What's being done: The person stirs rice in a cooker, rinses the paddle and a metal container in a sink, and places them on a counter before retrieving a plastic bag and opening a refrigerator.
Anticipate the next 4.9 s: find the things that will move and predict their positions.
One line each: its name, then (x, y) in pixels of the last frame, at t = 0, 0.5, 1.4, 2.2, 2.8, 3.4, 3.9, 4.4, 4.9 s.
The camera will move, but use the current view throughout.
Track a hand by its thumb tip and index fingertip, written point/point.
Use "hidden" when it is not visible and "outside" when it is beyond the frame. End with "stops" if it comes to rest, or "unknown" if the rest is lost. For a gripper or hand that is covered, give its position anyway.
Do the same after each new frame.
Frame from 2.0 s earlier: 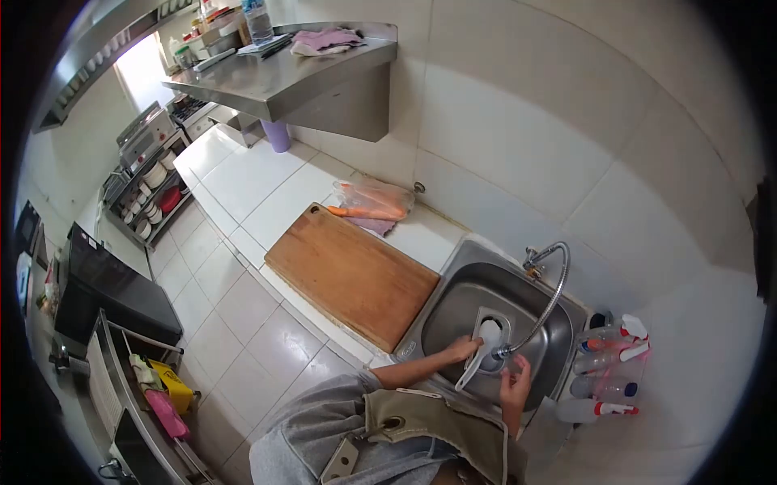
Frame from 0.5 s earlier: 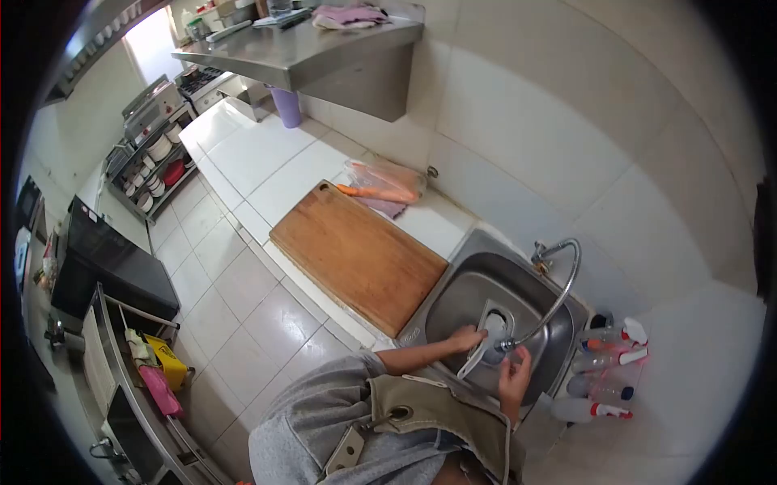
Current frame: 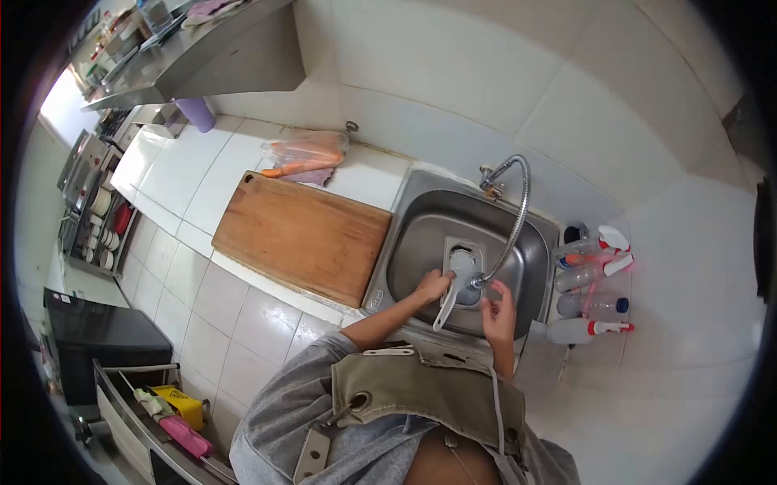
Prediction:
rectangular steel container: (461, 272) (451, 280) (435, 257) (441, 277) (456, 284) (456, 284) (448, 280) (413, 247) (301, 449)
white rice paddle: (454, 285) (445, 291) (422, 272) (430, 286) (442, 294) (444, 294) (436, 291) (396, 265) (302, 452)
left hand: (453, 272)/(442, 279) (441, 277)/(438, 291) (421, 257)/(417, 263) (431, 275)/(421, 279) (446, 282)/(437, 288) (447, 282)/(439, 290) (437, 281)/(428, 285) (396, 250)/(404, 259) unknown
right hand: (484, 300)/(496, 282) (515, 224)/(517, 211) (497, 189)/(493, 193) (496, 192)/(496, 195) (497, 192)/(495, 193) (494, 194)/(495, 194) (500, 189)/(493, 197) (502, 190)/(493, 193) unknown

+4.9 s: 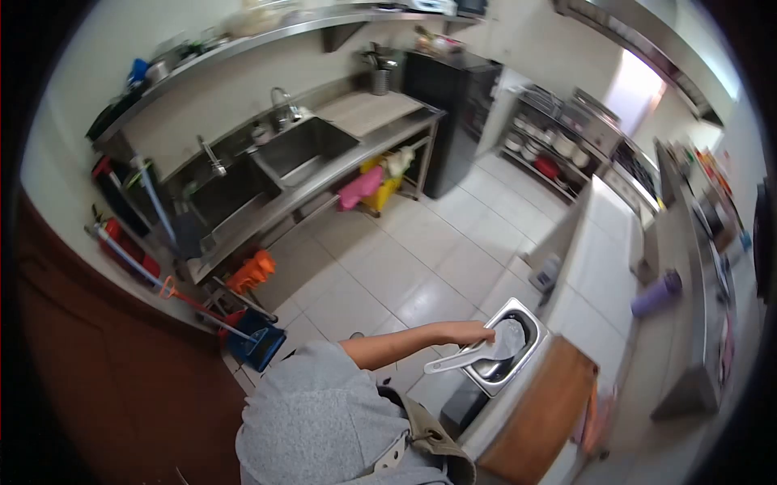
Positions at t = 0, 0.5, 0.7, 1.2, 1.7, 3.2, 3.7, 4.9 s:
rectangular steel container: (380, 408) (260, 229) (240, 183) (170, 259) (157, 278) (154, 281) (157, 288) (158, 230)
white rice paddle: (373, 403) (257, 241) (235, 197) (176, 268) (164, 285) (158, 288) (161, 294) (162, 238)
bunch of metal spoons: hidden hidden hidden (134, 86) (134, 86) (124, 70) (132, 81) (139, 204)

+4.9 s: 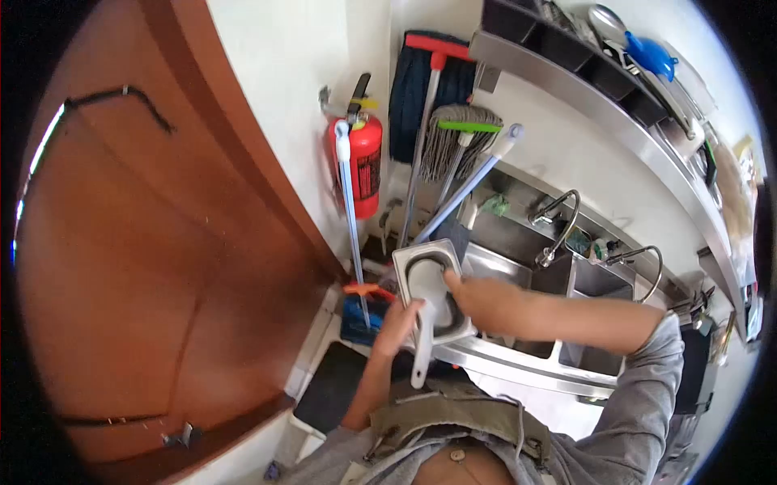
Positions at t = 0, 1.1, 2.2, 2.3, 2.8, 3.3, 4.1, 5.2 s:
rectangular steel container: (432, 292) (594, 446) outside outside hidden hidden hidden hidden
white rice paddle: (426, 315) (579, 464) outside outside hidden hidden hidden hidden
bunch of metal spoons: (452, 281) (590, 451) outside outside hidden hidden hidden hidden
left hand: (417, 301)/(421, 301) (593, 444)/(585, 440) outside outside unknown
right hand: (473, 308)/(461, 287) outside outside outside unknown

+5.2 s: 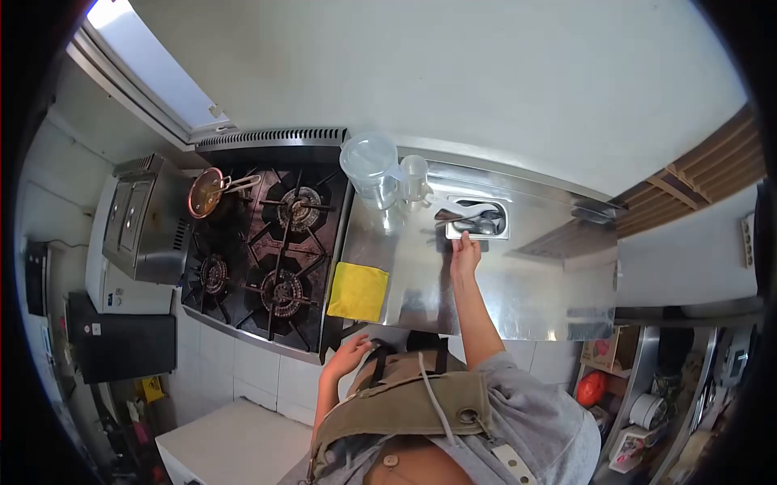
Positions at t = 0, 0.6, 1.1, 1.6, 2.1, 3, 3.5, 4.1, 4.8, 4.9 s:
rectangular steel container: (477, 219) (481, 194) (474, 192) (474, 192) (474, 192) hidden hidden hidden hidden hidden
white rice paddle: (466, 212) (466, 181) (466, 183) (466, 183) (466, 183) hidden hidden hidden hidden hidden
bunch of metal spoons: (471, 224) (475, 196) (471, 196) (471, 196) (471, 196) hidden hidden hidden hidden hidden
left hand: (369, 345)/(367, 335) (370, 328)/(367, 321) (362, 341)/(358, 334) (356, 409)/(360, 408) (316, 435)/(324, 432) (251, 444)/(257, 443) (228, 430)/(235, 431) (164, 418)/(169, 417) (164, 424)/(168, 424) (163, 428)/(167, 429)
right hand: (466, 231)/(467, 237) (472, 201)/(472, 205) (424, 252)/(425, 249) (355, 313)/(344, 295) (355, 365)/(349, 363) (255, 356)/(262, 354) (157, 362)/(161, 363) (154, 350)/(156, 346) (70, 365)/(66, 362) (68, 364)/(64, 359)

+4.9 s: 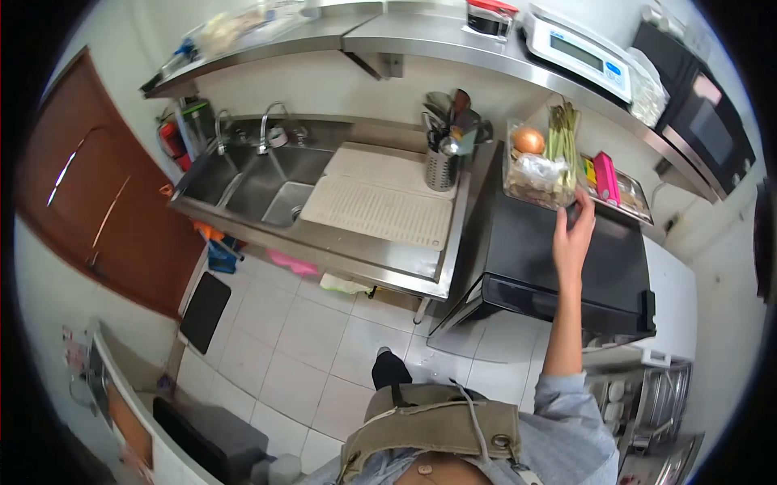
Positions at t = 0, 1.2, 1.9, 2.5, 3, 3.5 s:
small clear plastic bag with white contents: (540, 171) (496, 213) (521, 260) (518, 270) (435, 228) (451, 232)
black refrigerator door: (549, 323) (549, 323) (549, 323) (549, 323) (559, 317) (558, 373)
left hand: (355, 431)/(354, 432) (481, 184)/(496, 198) (518, 237)/(522, 235) (507, 250)/(519, 250) (420, 211)/(432, 208) (453, 222)/(455, 211)
right hand: (559, 210)/(577, 187) (497, 215)/(506, 197) (545, 258)/(535, 247) (570, 287)/(554, 283) (505, 306)/(501, 309) (506, 400)/(504, 410)

